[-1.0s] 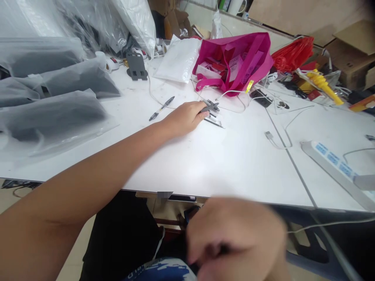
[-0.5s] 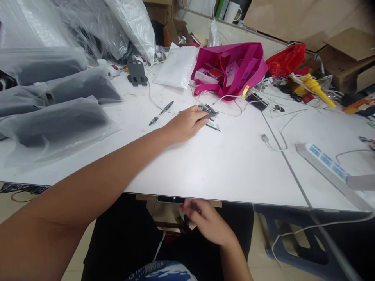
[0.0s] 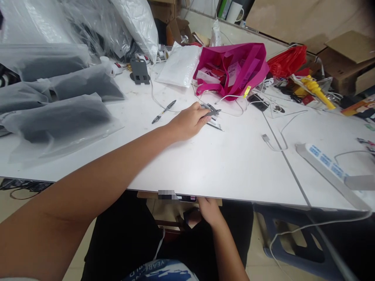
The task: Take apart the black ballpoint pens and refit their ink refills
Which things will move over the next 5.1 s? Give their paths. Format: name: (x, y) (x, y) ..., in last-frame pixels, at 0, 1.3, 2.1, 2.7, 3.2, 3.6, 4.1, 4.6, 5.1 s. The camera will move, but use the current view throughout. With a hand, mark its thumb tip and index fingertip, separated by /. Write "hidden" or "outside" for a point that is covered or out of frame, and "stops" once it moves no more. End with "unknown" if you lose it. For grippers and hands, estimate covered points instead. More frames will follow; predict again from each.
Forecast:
black ballpoint pen: (207, 115) (202, 107) (206, 109) (206, 108) stops
left hand: (208, 118)/(209, 119) (205, 110)/(203, 116) (208, 114)/(207, 116) (207, 112)/(207, 111) (207, 112)/(205, 114) (206, 110)/(203, 116) (206, 111)/(203, 115) (207, 113)/(204, 116) (206, 108)/(202, 118)
right hand: (193, 189)/(187, 189) (202, 97)/(208, 110) (207, 95)/(216, 108) (209, 91)/(214, 108) (207, 92)/(214, 109) (207, 91)/(211, 108) (205, 93)/(213, 109) (207, 92)/(211, 109) (202, 95)/(213, 110)

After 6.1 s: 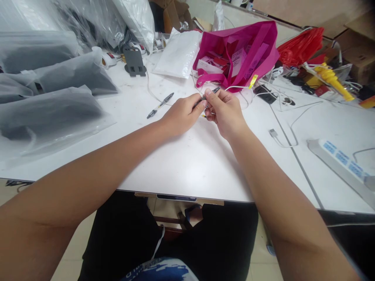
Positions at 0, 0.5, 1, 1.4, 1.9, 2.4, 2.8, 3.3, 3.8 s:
left hand: (206, 102)/(200, 112) (205, 103)/(200, 112) (204, 104)/(201, 112) (204, 105)/(200, 113) (204, 105)/(201, 113) (205, 105)/(200, 112) (205, 105)/(202, 112) (204, 106)/(201, 113) (209, 95)/(205, 112)
right hand: (201, 83)/(213, 102) (201, 84)/(213, 102) (202, 84)/(213, 103) (202, 85)/(212, 103) (201, 85)/(212, 103) (202, 84)/(213, 103) (202, 82)/(207, 101) stops

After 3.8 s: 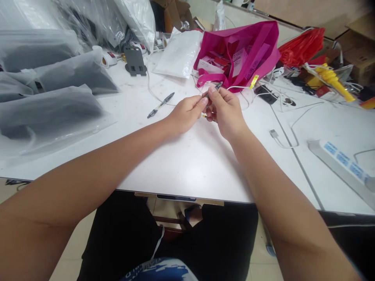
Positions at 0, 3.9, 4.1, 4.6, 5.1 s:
left hand: (210, 95)/(206, 111) (207, 94)/(202, 109) (202, 93)/(200, 108) stops
right hand: (205, 79)/(206, 99) (188, 195)/(212, 229) (220, 97)/(248, 120) (208, 102)/(230, 118) (215, 95)/(228, 115)

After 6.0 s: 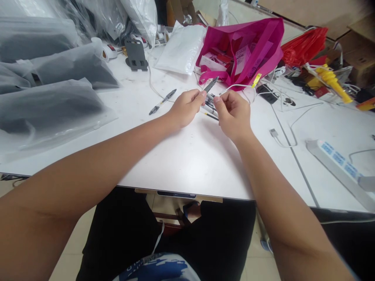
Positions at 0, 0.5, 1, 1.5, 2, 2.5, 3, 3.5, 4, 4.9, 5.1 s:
black ballpoint pen: (204, 92) (212, 101) (213, 100) (223, 99) (206, 103) (209, 101) (213, 100) (155, 85) (155, 90) (155, 98) (155, 98)
white pen barrel: hidden hidden hidden hidden hidden hidden hidden (208, 108) (208, 108) (206, 107) (209, 97)
left hand: (205, 90)/(202, 105) (212, 99)/(210, 111) (217, 103)/(210, 114) (219, 112)/(208, 123) (211, 116)/(207, 123) (212, 114)/(208, 122) (214, 108)/(216, 106) (158, 94)/(152, 93) (189, 99)/(192, 94) (192, 107)/(199, 103) (199, 108)/(212, 91)
right hand: (214, 96)/(219, 108) (221, 87)/(218, 100) (222, 85)/(220, 103) (232, 88)/(224, 97) (201, 107)/(198, 106) (205, 104)/(203, 101) (220, 88)/(218, 102) (223, 92)/(231, 106) (218, 108)/(218, 109) (214, 111)/(213, 112) (214, 104)/(213, 104)

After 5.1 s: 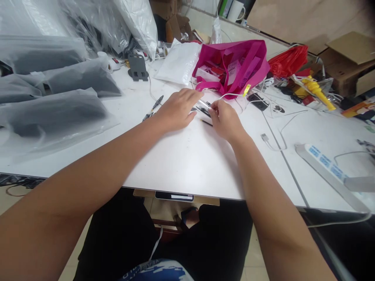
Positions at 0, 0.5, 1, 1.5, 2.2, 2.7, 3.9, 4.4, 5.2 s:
white pen barrel: (203, 105) (184, 87) (185, 109) (191, 112) (191, 112) (190, 111) (187, 105) (187, 105) (196, 105)
left hand: (195, 114)/(206, 99) (190, 82)/(191, 95) (194, 91)/(195, 104) (199, 106)/(197, 115) (199, 106)/(198, 116) (196, 107)/(196, 114) (194, 101)/(192, 110) (194, 101)/(192, 110) (204, 109)/(197, 118)
right hand: (209, 110)/(208, 111) (203, 120)/(204, 117) (223, 112)/(220, 115) (227, 119)/(224, 119) (212, 118)/(207, 117) (228, 116)/(222, 110) (211, 106)/(206, 109) (209, 106)/(209, 106) (203, 98)/(205, 99)

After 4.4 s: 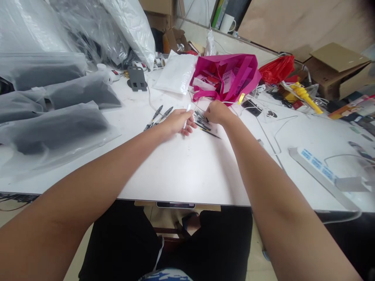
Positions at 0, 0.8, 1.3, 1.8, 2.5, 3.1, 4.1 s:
white pen barrel: (187, 116) (196, 116) (197, 124) (197, 121) (178, 107) (178, 106) (175, 103)
black pen grip section: (190, 122) (190, 122) (190, 122) (190, 122) (190, 122) (187, 122) (189, 132)
left hand: (194, 112)/(192, 120) (203, 119)/(197, 128) (206, 120)/(204, 131) (209, 115)/(205, 127) (186, 103)/(188, 105) (187, 106)/(187, 108) (185, 103)/(184, 106)
right hand: (207, 114)/(207, 114) (203, 110)/(204, 110) (200, 109)/(205, 108) (204, 103)/(208, 110) (197, 124)/(192, 122) (192, 119)/(187, 121) (194, 112)/(192, 114)

